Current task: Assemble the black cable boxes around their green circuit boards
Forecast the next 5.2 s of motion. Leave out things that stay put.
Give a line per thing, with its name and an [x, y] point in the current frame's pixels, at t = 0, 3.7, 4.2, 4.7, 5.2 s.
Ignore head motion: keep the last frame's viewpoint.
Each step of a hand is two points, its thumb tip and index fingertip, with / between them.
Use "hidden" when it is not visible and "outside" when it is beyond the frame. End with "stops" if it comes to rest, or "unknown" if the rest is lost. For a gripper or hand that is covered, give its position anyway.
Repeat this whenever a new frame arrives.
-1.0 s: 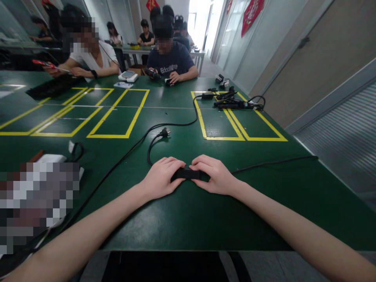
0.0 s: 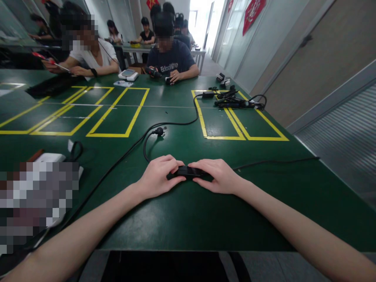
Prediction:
green circuit board with black power cord: [188, 172] [272, 134] [263, 135] [255, 135] [195, 173]
black cable box top shell: [188, 170] [270, 131] [262, 131] [253, 132] [194, 161]
black cable box bottom shell: [188, 175] [263, 138] [254, 138] [245, 138] [196, 186]
left hand: [184, 178]/[174, 177] [183, 179]/[186, 177] [183, 179]/[187, 176] [183, 180]/[187, 177] [185, 179]/[192, 163]
right hand: [194, 179]/[187, 170] [268, 131]/[284, 126] unknown

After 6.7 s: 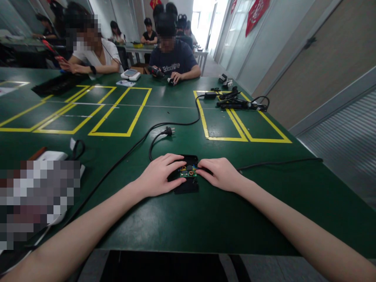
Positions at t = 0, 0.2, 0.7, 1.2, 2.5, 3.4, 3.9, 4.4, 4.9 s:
green circuit board with black power cord: [188, 172] [188, 171] [188, 172] [187, 170] [187, 169] [188, 170] [188, 183] [187, 176] [187, 174]
black cable box bottom shell: [187, 186] [187, 184] [187, 184] [187, 184] [187, 184] [187, 184] [187, 184] [188, 180] [188, 178]
left hand: [184, 179]/[188, 165] [179, 170]/[184, 163] [178, 170]/[181, 167] [178, 168]/[180, 165] [180, 174]/[182, 161] [176, 168]/[173, 172] [177, 181]/[171, 186] [175, 175]/[171, 178] [171, 176]/[172, 177]
right hand: [196, 170]/[199, 171] [196, 171]/[198, 171] [194, 178]/[189, 164] [193, 176]/[188, 163] [196, 182]/[192, 157] [202, 168]/[202, 172] [201, 178]/[204, 183] [199, 173]/[201, 175] [200, 172]/[201, 174]

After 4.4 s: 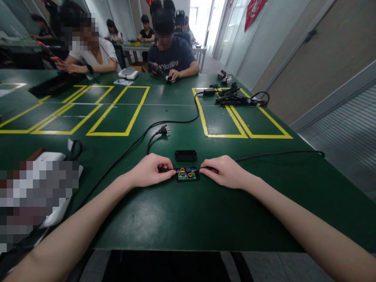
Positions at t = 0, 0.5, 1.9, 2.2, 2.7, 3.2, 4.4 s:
left hand: [174, 173]/[170, 176] [170, 174]/[172, 176] [170, 171]/[172, 173] [170, 171]/[172, 173] [170, 170]/[172, 170] [174, 169]/[172, 175] [181, 181]/[184, 170]

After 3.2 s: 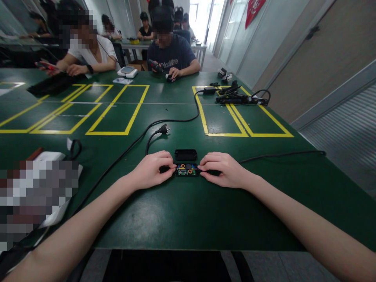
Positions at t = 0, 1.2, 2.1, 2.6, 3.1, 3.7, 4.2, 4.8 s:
black cable box top shell: [186, 154] [188, 160] [190, 161] [190, 163] [188, 172] [189, 169] stops
black cable box bottom shell: [187, 174] [189, 180] [190, 181] [189, 182] [188, 179] [189, 176] stops
left hand: [174, 169]/[172, 174] [181, 180]/[184, 169] [181, 181]/[185, 169] [181, 181]/[184, 171] [182, 180]/[182, 172] [182, 176]/[187, 168] [185, 177]/[184, 171] [188, 177]/[190, 168]
right hand: [200, 173]/[201, 176] [199, 165]/[196, 167] [199, 167]/[193, 158] [199, 168]/[194, 160] [197, 181]/[200, 179] [197, 178]/[196, 173] [194, 176]/[194, 171] [192, 177]/[192, 171]

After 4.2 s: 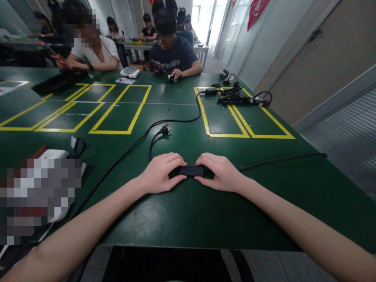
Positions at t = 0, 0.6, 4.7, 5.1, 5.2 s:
green circuit board with black power cord: [191, 172] [193, 173] hidden [276, 137] [276, 137]
black cable box top shell: [191, 169] [193, 170] hidden [278, 130] [276, 131]
black cable box bottom shell: [191, 175] [193, 176] hidden [271, 140] [270, 140]
left hand: [186, 176]/[186, 171] [190, 176]/[192, 168] [187, 177]/[189, 179] stops

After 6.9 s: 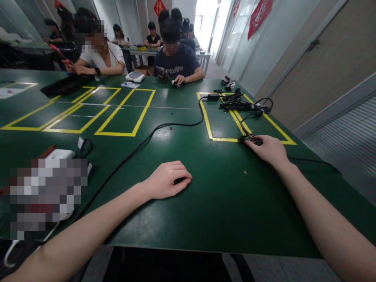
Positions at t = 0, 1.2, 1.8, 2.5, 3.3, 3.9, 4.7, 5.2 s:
green circuit board with black power cord: [253, 139] [197, 178] [198, 177] [196, 173] [192, 172] [191, 168] stops
black cable box top shell: [251, 136] [195, 165] [195, 165] [193, 164] [192, 161] [190, 156] stops
black cable box bottom shell: [244, 141] [197, 193] [197, 192] [197, 191] [195, 187] [192, 182] stops
left hand: [190, 180]/[192, 183] [190, 188]/[194, 169] [188, 186]/[190, 171] [188, 186]/[190, 168] [185, 179]/[190, 164] [185, 175]/[190, 164] [177, 162]/[164, 170] [179, 161]/[167, 171]
right hand: [241, 142]/[247, 141] [194, 184]/[190, 173] [199, 183]/[192, 171] [204, 173]/[207, 174] [201, 172]/[202, 173] [200, 168]/[202, 169] [205, 164]/[214, 171] [206, 162]/[213, 171]

